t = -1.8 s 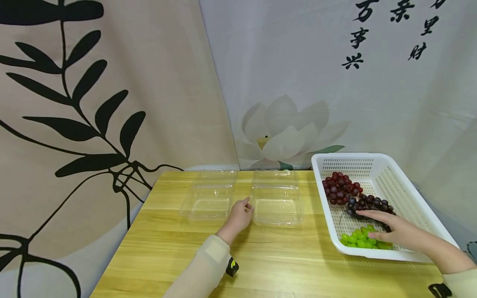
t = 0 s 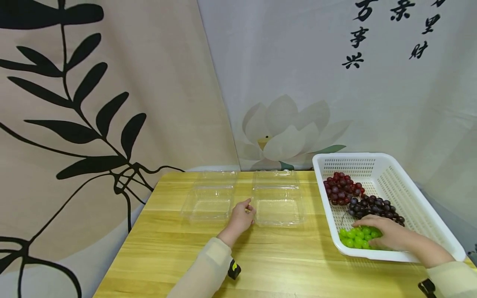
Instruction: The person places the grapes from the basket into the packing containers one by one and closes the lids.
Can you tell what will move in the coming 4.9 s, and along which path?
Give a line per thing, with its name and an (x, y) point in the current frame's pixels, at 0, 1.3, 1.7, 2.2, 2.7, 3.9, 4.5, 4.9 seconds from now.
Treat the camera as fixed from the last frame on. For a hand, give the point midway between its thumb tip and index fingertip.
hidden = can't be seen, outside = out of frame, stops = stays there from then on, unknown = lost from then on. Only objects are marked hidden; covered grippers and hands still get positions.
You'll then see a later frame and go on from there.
green grape bunch: (361, 238) (357, 205) (353, 197) (339, 191) (321, 188) (283, 197) (274, 200) (270, 201)
right hand: (354, 236) (353, 205) (351, 198) (338, 193) (319, 190) (279, 196) (268, 200) (264, 200)

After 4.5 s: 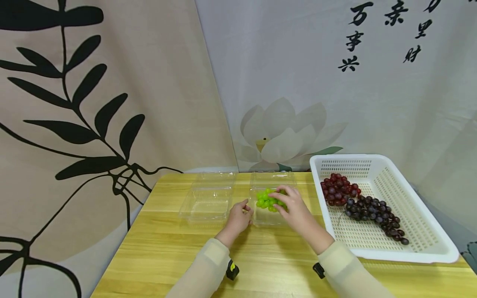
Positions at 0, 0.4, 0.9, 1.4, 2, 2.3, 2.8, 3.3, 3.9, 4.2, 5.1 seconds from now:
green grape bunch: (271, 200) (268, 202) (266, 207) (267, 211) (268, 211) stops
dark purple grape bunch: (374, 214) (374, 214) (374, 214) (374, 214) (374, 214) (374, 214) (374, 214) (374, 214) (374, 214) (374, 214) (363, 213)
right hand: (266, 201) (262, 201) (261, 207) (264, 206) (269, 208) (268, 206) (275, 199) (309, 192) (347, 194) (357, 198) (365, 203)

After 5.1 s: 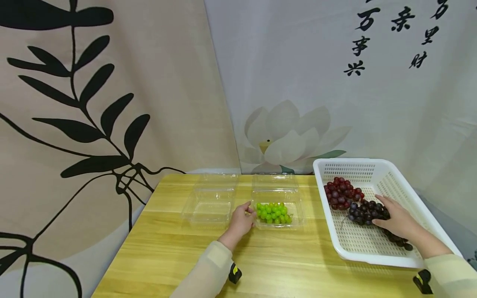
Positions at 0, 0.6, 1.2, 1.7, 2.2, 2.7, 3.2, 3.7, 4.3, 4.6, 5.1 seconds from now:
dark purple grape bunch: (374, 216) (374, 218) (372, 220) (370, 217) (370, 212) (372, 201) (366, 193) (352, 183) (329, 182) (316, 181) (296, 180)
right hand: (369, 207) (370, 214) (368, 216) (364, 210) (366, 205) (371, 196) (367, 188) (354, 180) (330, 179) (316, 178) (297, 177)

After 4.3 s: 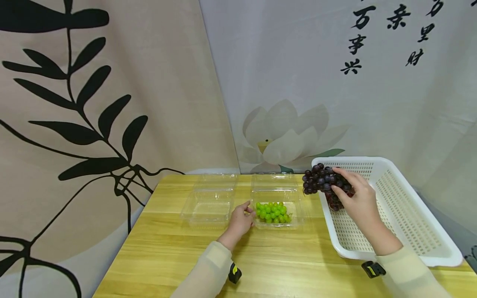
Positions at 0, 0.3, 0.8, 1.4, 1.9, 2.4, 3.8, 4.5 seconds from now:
dark purple grape bunch: (326, 180) (313, 181) (294, 180) (279, 188) (274, 192) (274, 197) (274, 198) (274, 202)
right hand: (328, 178) (314, 177) (295, 176) (280, 184) (271, 188) (273, 194) (277, 194) (270, 199)

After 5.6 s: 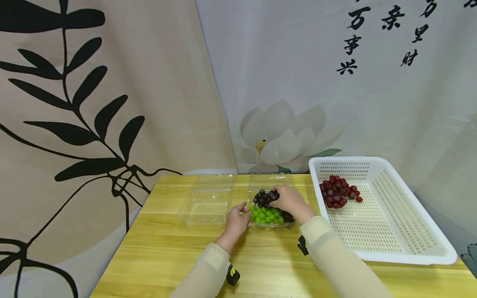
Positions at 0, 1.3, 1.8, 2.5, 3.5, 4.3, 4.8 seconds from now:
right hand: (267, 195) (290, 172) (290, 164) (293, 177) (296, 201) (293, 219) (292, 223)

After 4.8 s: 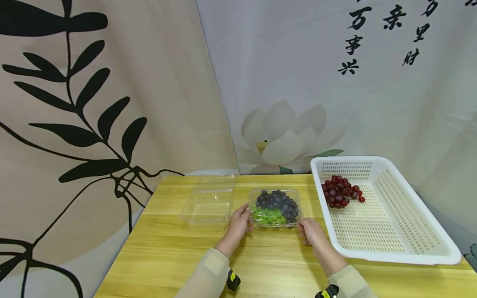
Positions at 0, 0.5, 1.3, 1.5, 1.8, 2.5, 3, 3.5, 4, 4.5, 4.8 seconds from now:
green grape bunch: (268, 216) (268, 216) (268, 216) (268, 216) (268, 216) (268, 216) (268, 216) (267, 208) (266, 201) stops
dark purple grape bunch: (278, 203) (278, 203) (278, 203) (278, 203) (278, 203) (278, 203) (278, 203) (276, 196) (276, 191) stops
clear plastic clamshell container: (275, 207) (275, 207) (275, 207) (275, 207) (274, 206) (274, 206) (273, 206) (273, 200) (273, 195) stops
left hand: (244, 206) (244, 205) (244, 212) (245, 213) (246, 214) (245, 215) (247, 220) (248, 214) (248, 206) stops
right hand: (294, 223) (296, 222) (298, 203) (296, 202) (295, 201) (297, 205) (297, 215) (297, 209) (295, 203) stops

